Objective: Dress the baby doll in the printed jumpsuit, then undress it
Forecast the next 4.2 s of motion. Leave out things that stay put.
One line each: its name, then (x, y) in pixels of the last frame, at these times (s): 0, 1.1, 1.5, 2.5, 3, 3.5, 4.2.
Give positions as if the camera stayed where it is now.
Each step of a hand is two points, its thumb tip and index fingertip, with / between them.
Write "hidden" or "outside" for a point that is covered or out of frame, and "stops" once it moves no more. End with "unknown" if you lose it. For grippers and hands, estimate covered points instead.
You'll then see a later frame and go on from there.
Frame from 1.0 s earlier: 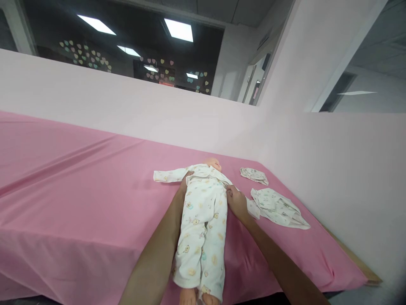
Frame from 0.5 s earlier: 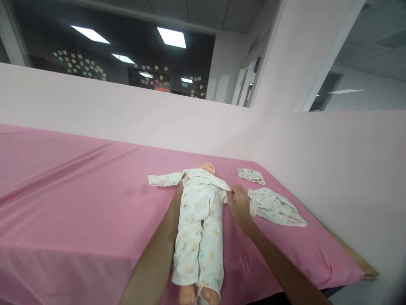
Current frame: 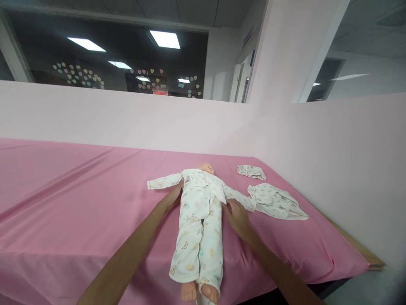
baby doll in white printed outfit: (200, 210) (197, 213) (199, 214) (199, 218) (202, 212) (202, 220) (205, 221)
left hand: (187, 182)/(192, 186) (182, 203)/(181, 209) (180, 193)/(179, 197) (180, 212)/(178, 216) (192, 207)/(193, 203) (180, 212)/(186, 209) (198, 217)/(201, 221)
right hand: (223, 203)/(225, 208) (216, 206)/(218, 216) (223, 201)/(219, 198) (221, 213)/(221, 221) (218, 198)/(222, 208) (224, 207)/(224, 211) (214, 213)/(206, 214)

